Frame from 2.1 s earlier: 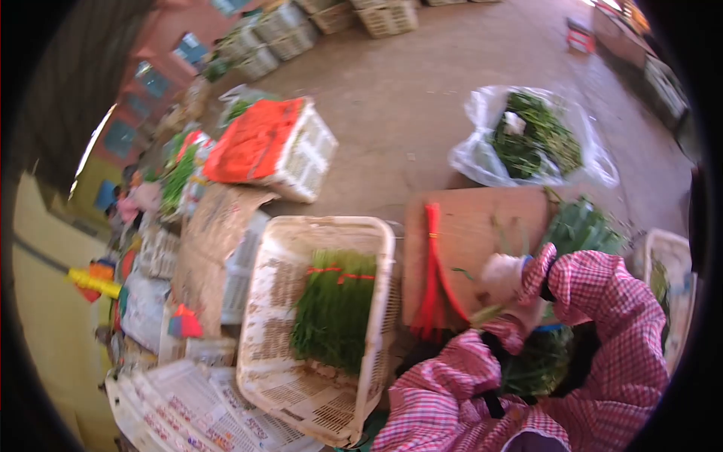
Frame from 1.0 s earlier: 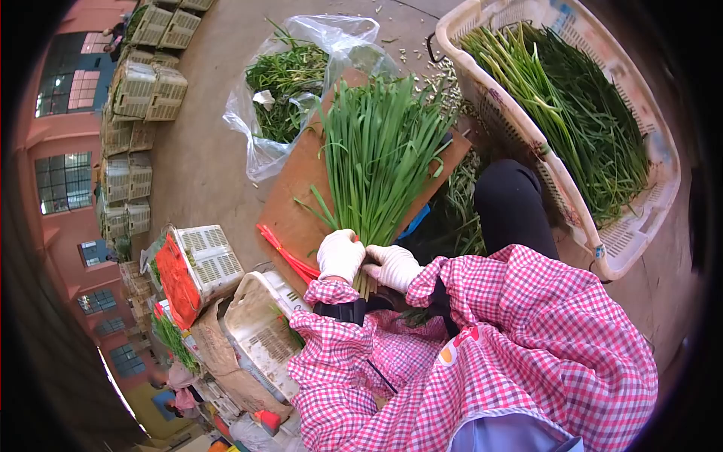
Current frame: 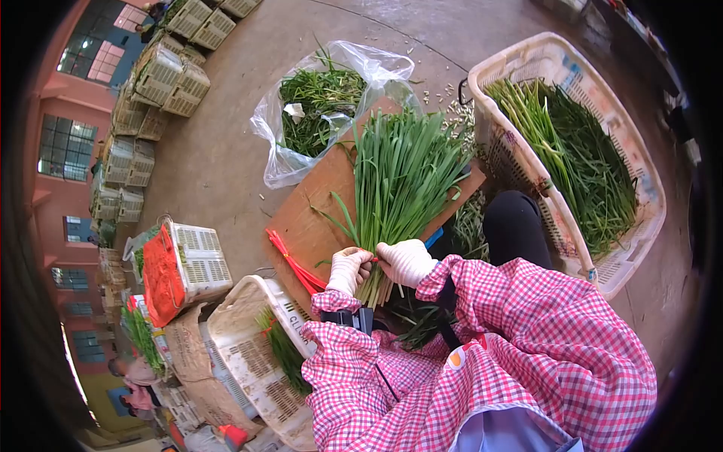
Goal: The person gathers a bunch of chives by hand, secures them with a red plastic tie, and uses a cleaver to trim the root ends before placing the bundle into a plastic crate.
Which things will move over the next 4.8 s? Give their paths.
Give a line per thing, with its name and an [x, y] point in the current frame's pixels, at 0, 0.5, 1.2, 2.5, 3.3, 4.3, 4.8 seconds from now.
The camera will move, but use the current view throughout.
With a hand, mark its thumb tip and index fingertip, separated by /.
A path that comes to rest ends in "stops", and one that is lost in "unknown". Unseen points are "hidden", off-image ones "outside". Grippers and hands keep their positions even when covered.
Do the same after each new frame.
bunch of green chives: [398, 192] [387, 176] [372, 191] [380, 196] [384, 201] [400, 191] [222, 128]
red plastic tie: [374, 260] [381, 264] [352, 259] [367, 258] [374, 259] [387, 274] [330, 263]
left hand: [369, 252]/[366, 253] [367, 257]/[366, 259] [382, 268]/[381, 257] [359, 270]/[355, 257] [354, 254]/[351, 244] [384, 225]/[378, 215] [302, 230]/[274, 200]
right hand: [381, 260]/[386, 253] [362, 245]/[360, 243] [354, 237]/[349, 226] [359, 165]/[360, 151] [386, 128]/[387, 136] [399, 230]/[399, 222] [308, 238]/[283, 185]

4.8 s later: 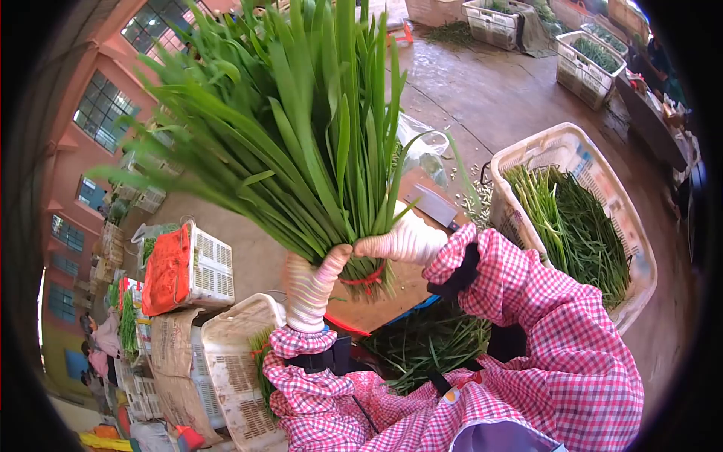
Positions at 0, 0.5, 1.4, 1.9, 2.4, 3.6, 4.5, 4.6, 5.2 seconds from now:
bunch of green chives: [311, 158] [321, 219] [331, 280] [335, 282] [339, 286] [339, 287] [341, 296] [340, 297] [335, 302]
red plastic tie: [364, 279] [381, 257] [371, 270] hidden hidden hidden hidden hidden hidden
left hand: [349, 250]/[330, 225] [336, 255]/[341, 239] [363, 275]/[352, 253] [386, 279]/[366, 249] [395, 286]/[373, 256] [401, 285]/[378, 249] [405, 290]/[381, 264] stops
right hand: [356, 253]/[345, 213] [362, 251]/[350, 217] [377, 308]/[371, 297] [394, 250]/[391, 246] [396, 256]/[393, 252] [406, 276]/[406, 266] [399, 256]/[399, 252] [400, 261]/[399, 259] [392, 267]/[393, 265]

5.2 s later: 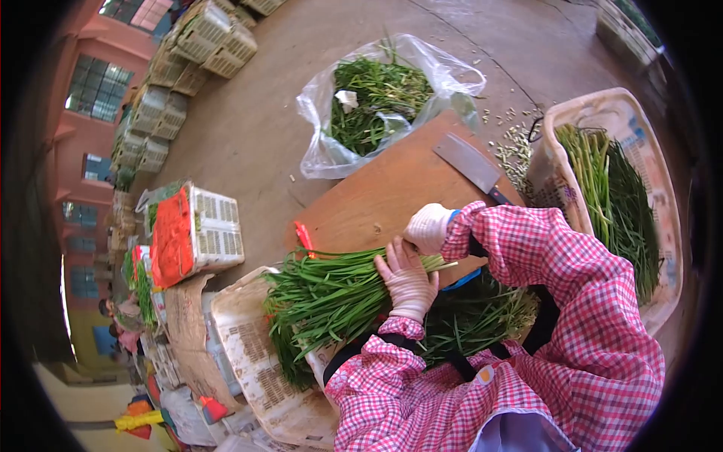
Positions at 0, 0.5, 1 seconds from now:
left hand: [434, 272]/[403, 241] [433, 268]/[401, 237] [439, 273]/[421, 231]
right hand: [420, 247]/[420, 242] [429, 242]/[429, 233] [471, 199]/[468, 188]

